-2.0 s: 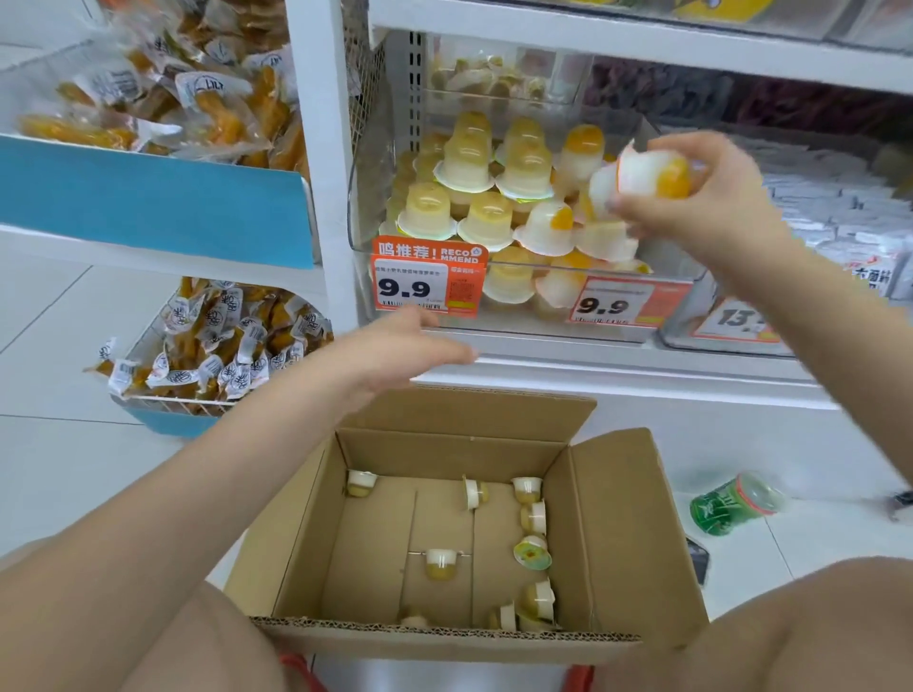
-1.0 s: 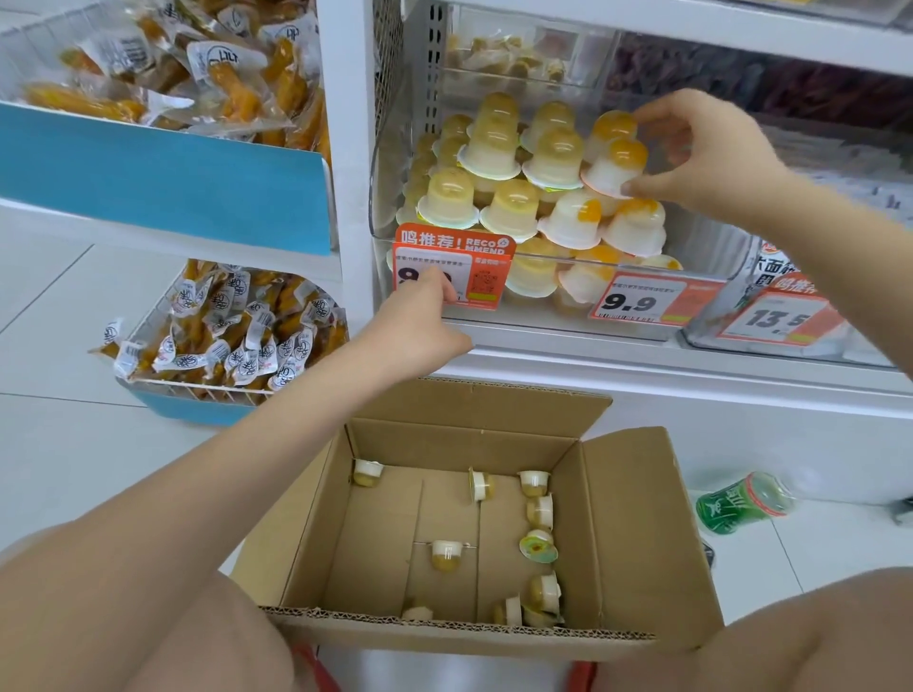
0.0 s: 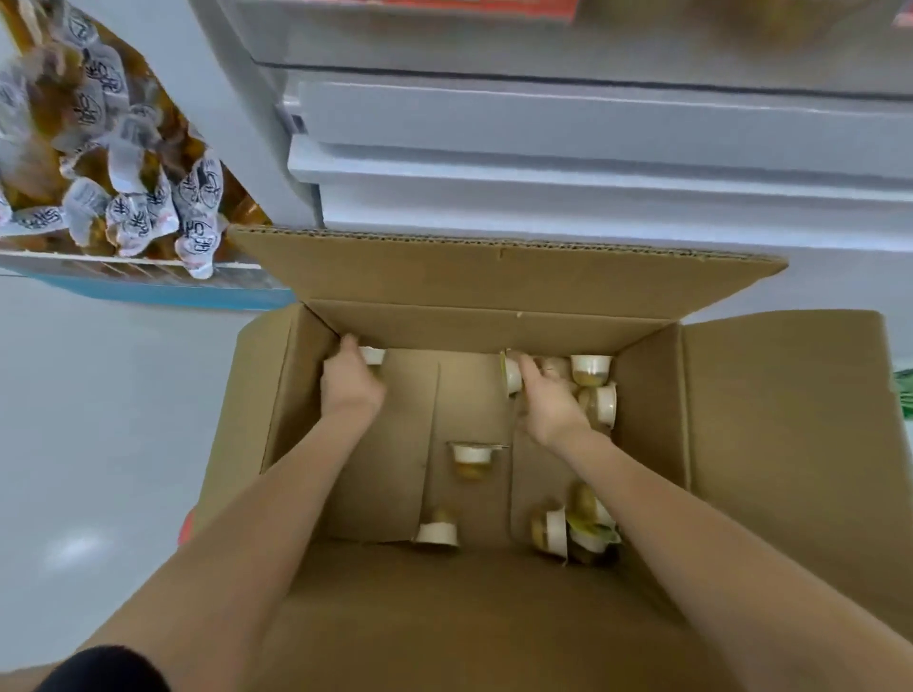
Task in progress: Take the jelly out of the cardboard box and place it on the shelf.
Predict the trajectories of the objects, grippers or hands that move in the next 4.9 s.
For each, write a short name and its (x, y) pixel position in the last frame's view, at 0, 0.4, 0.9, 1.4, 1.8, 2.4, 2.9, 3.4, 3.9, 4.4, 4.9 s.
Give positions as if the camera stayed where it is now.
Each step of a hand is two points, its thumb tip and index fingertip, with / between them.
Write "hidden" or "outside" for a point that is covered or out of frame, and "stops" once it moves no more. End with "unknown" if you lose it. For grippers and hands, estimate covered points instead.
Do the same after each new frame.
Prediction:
yellow jelly cup with green lid: (369, 360) (383, 362) (522, 561) hidden hidden hidden hidden hidden hidden hidden hidden
yellow jelly cup with green lid: (515, 374) (508, 387) (612, 371) hidden hidden hidden hidden hidden hidden hidden hidden
yellow jelly cup with green lid: (591, 450) (591, 450) (591, 450) (591, 450) (591, 450) (591, 450) (591, 450) (591, 450) (591, 450) (591, 450) (573, 447)
left hand: (381, 376)/(358, 344) (393, 379)/(372, 352) (516, 550)/(539, 411) unknown
right hand: (531, 410)/(508, 350) (512, 409)/(513, 371) (536, 421)/(557, 289) unknown

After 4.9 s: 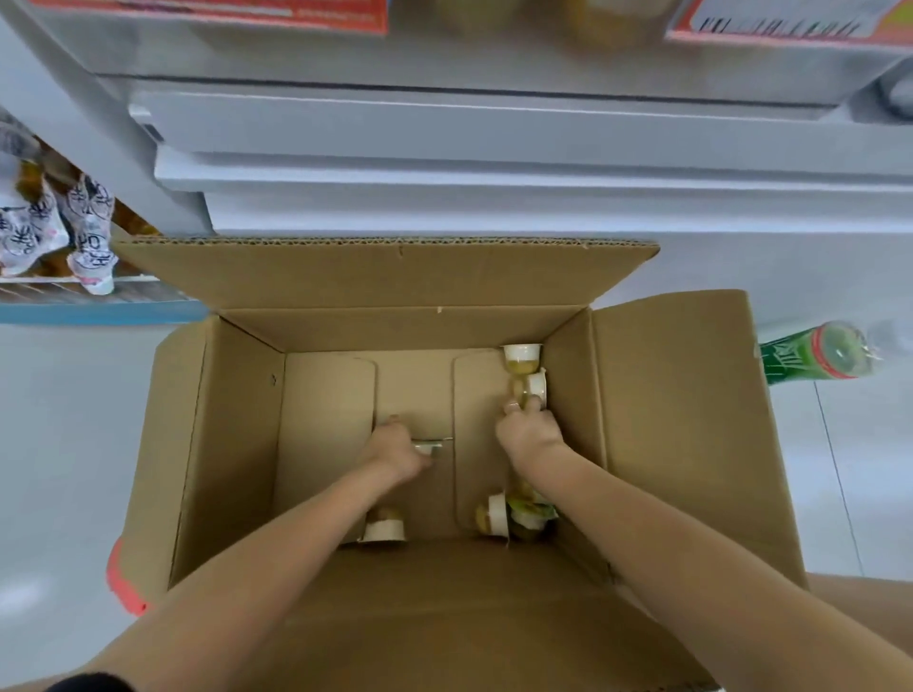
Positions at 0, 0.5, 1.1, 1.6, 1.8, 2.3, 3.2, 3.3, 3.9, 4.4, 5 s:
yellow jelly cup with green lid: (422, 449) (422, 432) (420, 318) (461, 189) hidden hidden hidden hidden hidden hidden hidden
yellow jelly cup with green lid: (506, 439) (484, 430) (525, 310) hidden hidden hidden hidden hidden hidden hidden hidden
left hand: (432, 452)/(398, 426) (439, 466)/(422, 418) (540, 404)/(467, 295) unknown
right hand: (529, 438)/(513, 413) (472, 432)/(496, 397) (547, 239)/(510, 258) unknown

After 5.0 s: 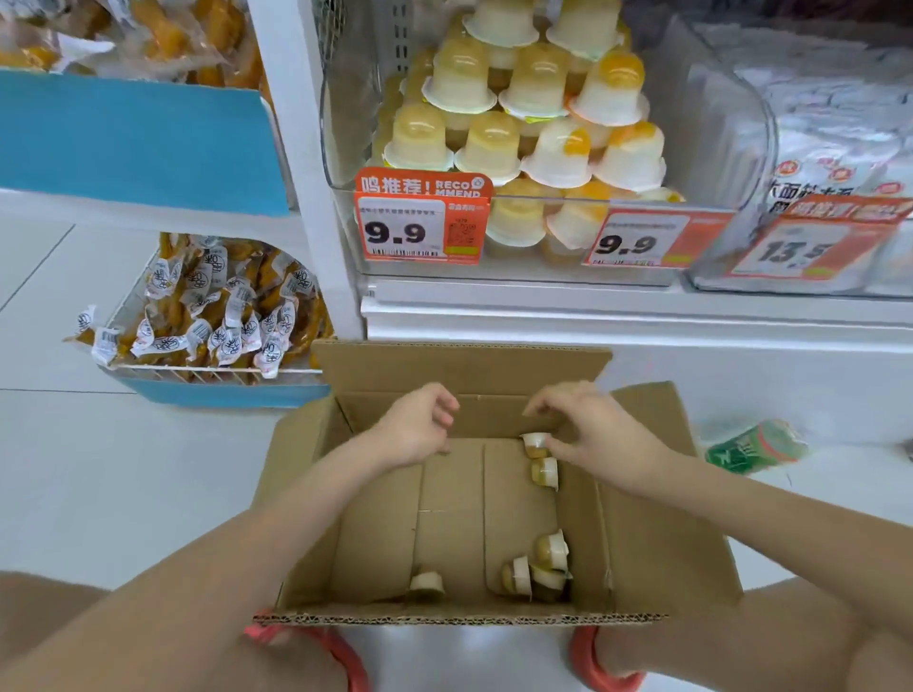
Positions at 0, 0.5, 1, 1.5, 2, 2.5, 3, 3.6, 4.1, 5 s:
yellow jelly cup with green lid: (427, 584) (431, 579) (437, 515) (371, 111) (354, 86) (362, 147) (359, 147) (368, 165) stops
yellow jelly cup with green lid: (515, 576) (517, 576) (492, 509) (556, 183) (451, 136) (421, 163) (422, 162) (444, 162) stops
left hand: (448, 447)/(457, 415) (423, 585)/(432, 558) (436, 514)/(445, 497) (365, 138)/(362, 31) (334, 92)/(339, 55) (348, 131)/(358, 91) (352, 134)/(366, 93) (373, 162)/(387, 126) (362, 263)/(369, 249) (537, 585)/(534, 563)
right hand: (543, 437)/(522, 416) (535, 571)/(497, 562) (478, 503)/(486, 501) (532, 175)/(542, 120) (442, 119)/(454, 95) (423, 151)/(407, 141) (415, 169)/(392, 131) (429, 162)/(411, 125) (541, 177)/(532, 184) (569, 533)/(531, 534)

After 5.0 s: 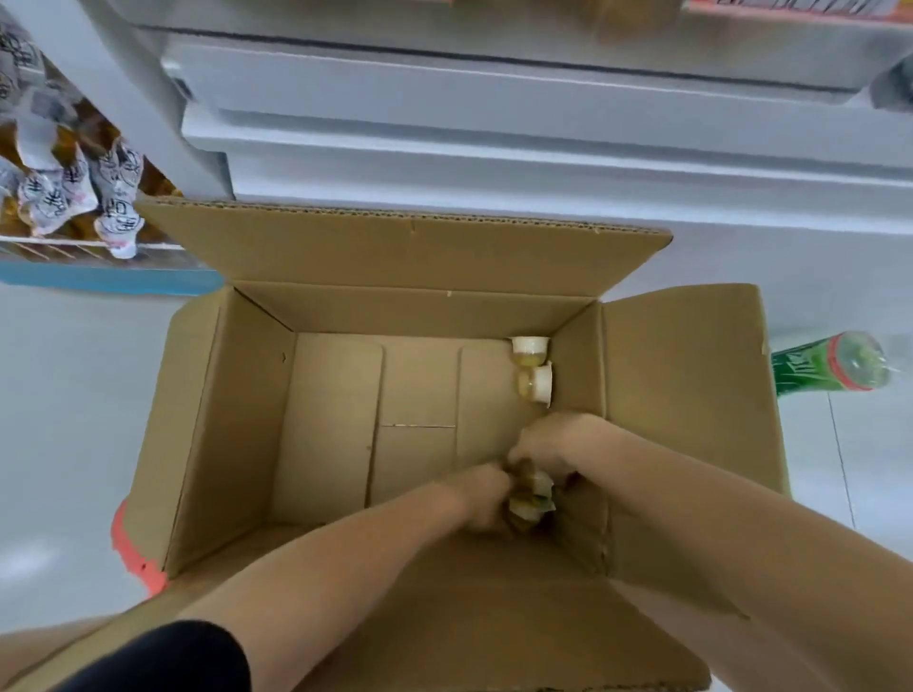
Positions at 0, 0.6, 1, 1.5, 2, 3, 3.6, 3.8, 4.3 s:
yellow jelly cup with green lid: (535, 478) (523, 448) (524, 429) (534, 396) (675, 205) outside outside stops
yellow jelly cup with green lid: (526, 508) (518, 487) (540, 492) (534, 474) (375, 223) hidden hidden hidden hidden
yellow jelly cup with green lid: (535, 382) (535, 382) (535, 382) (535, 382) (535, 382) (535, 382) (535, 382) (535, 382) (515, 377)
left hand: (512, 521)/(512, 491) (528, 493)/(506, 470) (546, 507)/(526, 461) (543, 504)/(521, 454) (437, 276)/(507, 135) unknown
right hand: (557, 466)/(510, 460) (522, 474)/(503, 437) (513, 406)/(509, 423) (535, 370)/(532, 392) (629, 131)/(562, 139) unknown

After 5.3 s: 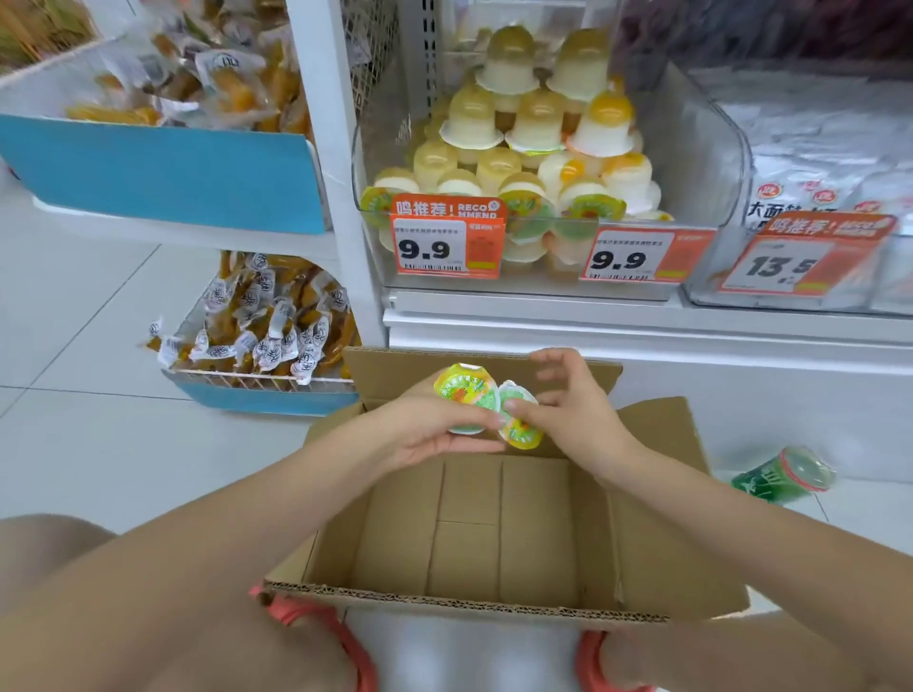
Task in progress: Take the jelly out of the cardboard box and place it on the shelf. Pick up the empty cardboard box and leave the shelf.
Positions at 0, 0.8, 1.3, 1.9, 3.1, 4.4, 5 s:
yellow jelly cup with green lid: (519, 417) (710, 166) (708, 190) (713, 175) (683, 203) stops
yellow jelly cup with green lid: (466, 395) (651, 128) (644, 177) (643, 185) stops
left hand: (507, 426)/(507, 395) (669, 153)/(662, 105) (663, 180)/(648, 153) (652, 204)/(646, 147) (637, 198)/(641, 137) (342, 458)/(332, 419) (324, 522)/(307, 487)
right hand: (504, 402)/(519, 362) (705, 137)/(719, 133) (719, 156)/(722, 155) (731, 154)/(756, 148) (699, 208)/(693, 177) (639, 483)/(642, 434) (643, 515)/(641, 468)

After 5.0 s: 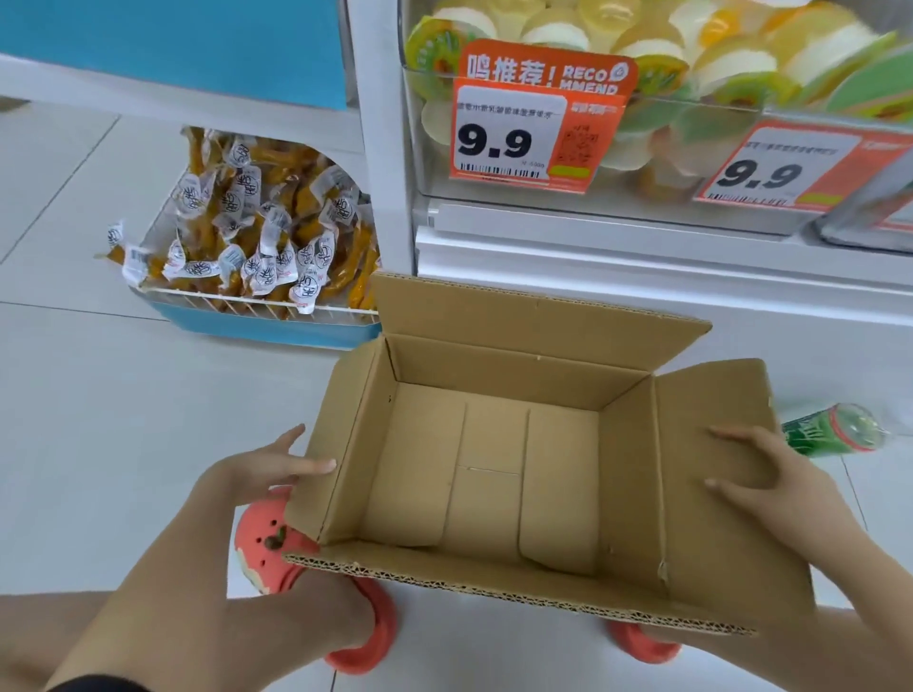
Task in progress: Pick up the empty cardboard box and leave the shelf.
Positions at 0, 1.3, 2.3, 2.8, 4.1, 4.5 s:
open cardboard box: (494, 459) (888, 491) outside outside hidden hidden
left hand: (339, 472)/(314, 428) (699, 455)/(718, 288) outside outside unknown
right hand: (707, 484)/(709, 432) outside outside outside unknown

